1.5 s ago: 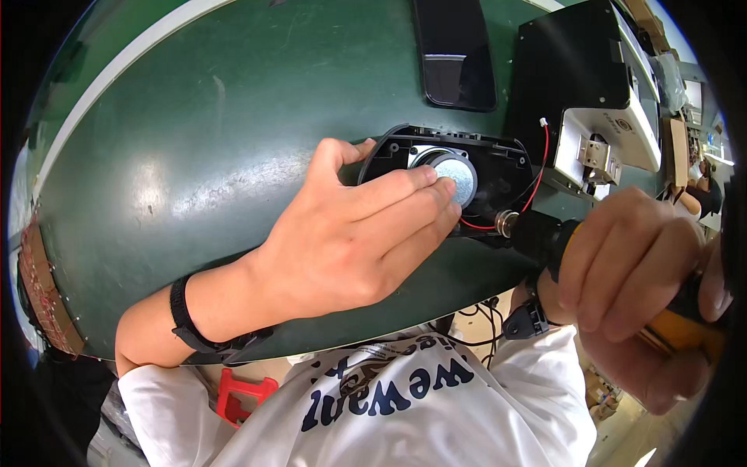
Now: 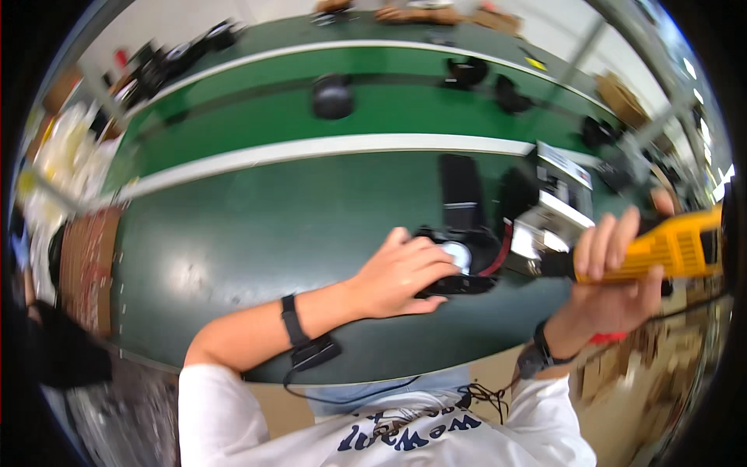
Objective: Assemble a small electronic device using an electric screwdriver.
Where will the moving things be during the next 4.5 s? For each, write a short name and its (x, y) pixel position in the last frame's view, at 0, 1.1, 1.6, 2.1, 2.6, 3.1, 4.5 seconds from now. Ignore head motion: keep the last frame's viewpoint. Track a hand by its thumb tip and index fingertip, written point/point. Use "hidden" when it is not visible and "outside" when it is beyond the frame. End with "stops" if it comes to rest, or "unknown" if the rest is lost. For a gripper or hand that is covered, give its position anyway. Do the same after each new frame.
yellow electric screwdriver: (636, 251) hidden hidden (647, 375) (709, 284) (665, 152) (660, 177)
black speaker housing with red wire: (458, 259) (246, 99) (246, 101) (262, 107) stops
left hand: (437, 307)/(460, 280) (253, 123)/(234, 107) (254, 111)/(231, 102) (205, 142)/(197, 146) (212, 190)/(206, 196) (228, 232)/(224, 231) (245, 193)/(249, 184)

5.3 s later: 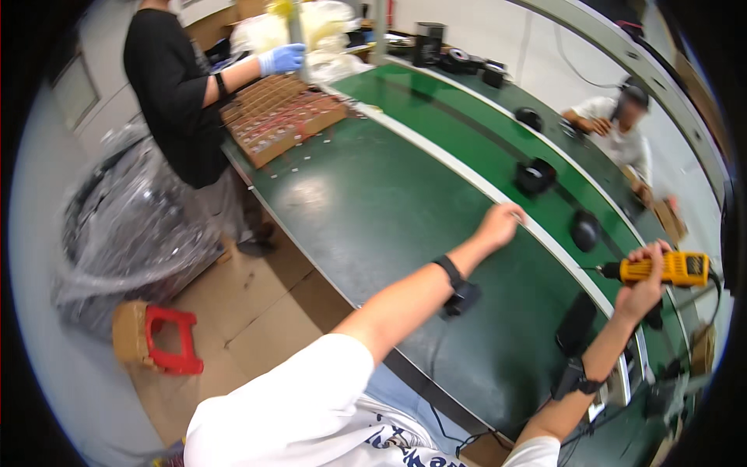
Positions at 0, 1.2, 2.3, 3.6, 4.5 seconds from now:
yellow electric screwdriver: (656, 269) (663, 262) (670, 267) (617, 271) (610, 276)
left hand: (515, 219)/(521, 221) (564, 281)/(569, 288) (559, 278)/(563, 284) (542, 282)/(547, 275) (546, 287)/(545, 282)
right hand: (654, 247)/(657, 240) (646, 236)/(652, 234) (655, 238)/(663, 240) (599, 252)/(607, 250) (592, 260)/(599, 259)

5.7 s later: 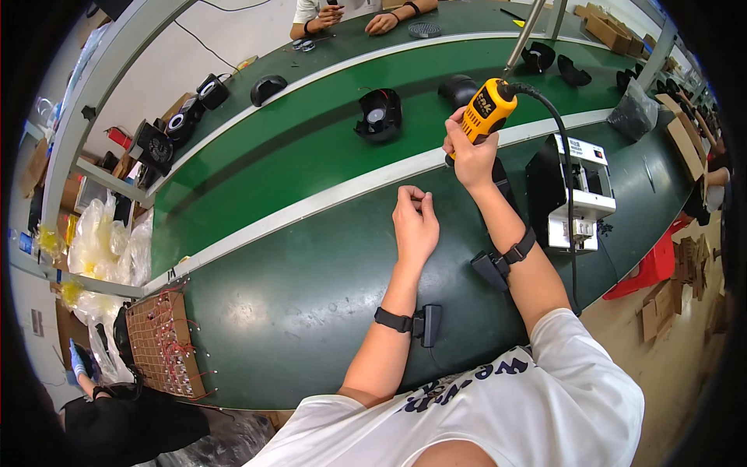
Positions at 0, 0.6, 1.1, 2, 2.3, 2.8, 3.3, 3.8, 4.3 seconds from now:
yellow electric screwdriver: (481, 118) (482, 117) (480, 116) (440, 104) (433, 119) (470, 113) (485, 120) (470, 121) (466, 120)
left hand: (426, 196)/(420, 198) (423, 199)/(418, 201) (422, 200)/(416, 201) (407, 195)/(400, 198) (414, 197)/(408, 199) (419, 196)/(413, 198) (429, 190)/(423, 194) (428, 194)/(421, 196) (337, 202)/(335, 208)
right hand: (445, 122)/(449, 122) (446, 121)/(452, 116) (446, 121)/(451, 117) (422, 124)/(432, 107) (417, 137)/(425, 131) (435, 128)/(438, 126) (453, 124)/(453, 123) (441, 124)/(445, 119) (438, 124)/(442, 122)

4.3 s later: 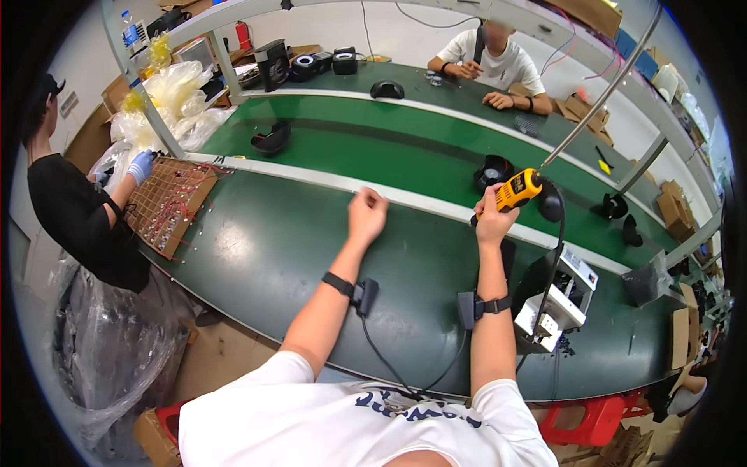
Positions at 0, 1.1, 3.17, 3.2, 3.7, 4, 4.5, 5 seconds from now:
yellow electric screwdriver: (509, 196) (514, 198) (504, 301) (503, 300) (501, 294) (523, 296) (529, 298) (528, 302)
black speaker housing with red wire: (271, 139) (285, 151) (447, 299) (447, 298) (446, 297) (444, 298) (444, 299) (441, 305)
left hand: (383, 199)/(379, 201) (292, 161)/(274, 157) (426, 330)/(434, 320) (426, 329)/(432, 320) (425, 328)/(435, 319) (427, 334)/(433, 326) (430, 332)/(436, 320) (430, 335)/(432, 325)
right hand: (488, 187)/(492, 188) (487, 189)/(494, 185) (539, 309)/(517, 266) (537, 309)/(515, 266) (525, 306)/(514, 266) (497, 297)/(509, 283) stops

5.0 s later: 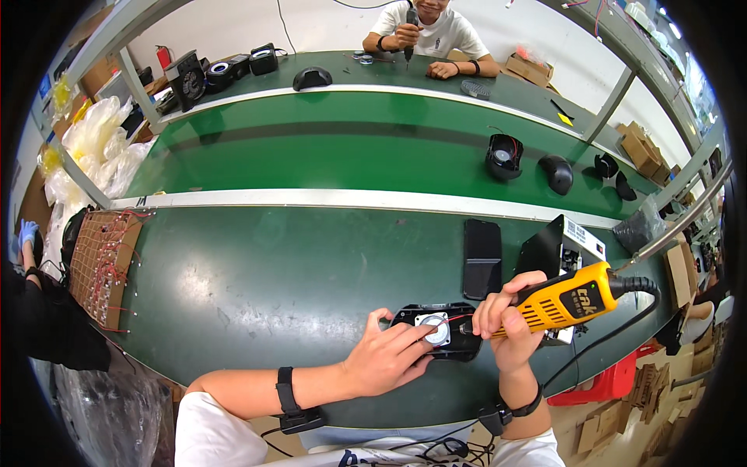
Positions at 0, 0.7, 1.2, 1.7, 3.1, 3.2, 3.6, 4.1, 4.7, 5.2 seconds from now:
yellow electric screwdriver: (551, 305) (513, 311) (506, 311) (507, 314) (507, 312) (514, 313) (563, 312) (640, 320) (618, 324) (528, 300)
left hand: (426, 359)/(426, 349) (414, 356)/(422, 344) (415, 354)/(423, 341) (412, 353)/(420, 341) (418, 357)/(432, 335) (421, 360)/(433, 336) (425, 361)/(441, 338) (420, 354)/(436, 311) (419, 357)/(435, 333) (428, 360)/(439, 346)
right hand: (508, 310)/(513, 284) (546, 319)/(525, 270) (538, 331)/(520, 276) (538, 339)/(525, 284) (542, 341)/(519, 285) (547, 340)/(531, 281) (602, 314)/(585, 264) (653, 299)/(655, 283) (645, 311)/(632, 276) (555, 301)/(545, 265)

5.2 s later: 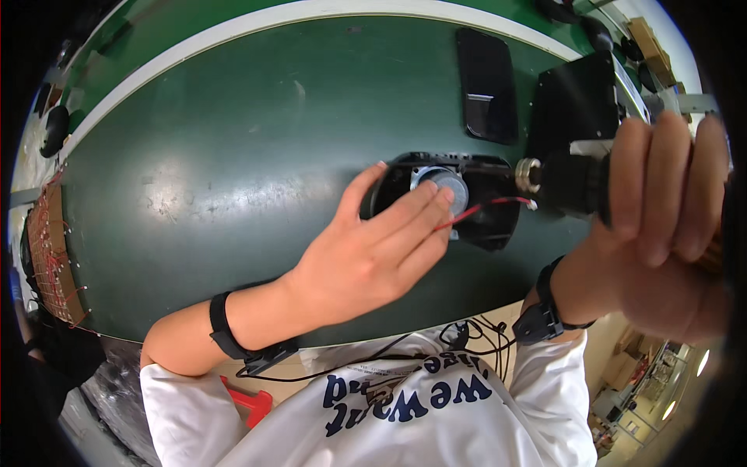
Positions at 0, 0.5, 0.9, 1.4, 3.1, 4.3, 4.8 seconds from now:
yellow electric screwdriver: (659, 201) (577, 178) (553, 169) (547, 169) (692, 246) (646, 289) (606, 254)
left hand: (419, 243)/(436, 224) (435, 239)/(421, 248) (437, 241)/(421, 250) (438, 242)/(427, 240) (403, 245)/(442, 212) (411, 245)/(444, 219) (419, 242)/(432, 227)
right hand: (704, 229)/(713, 150) (573, 255)/(639, 177) (552, 237)/(600, 157) (588, 174)/(566, 188) unknown

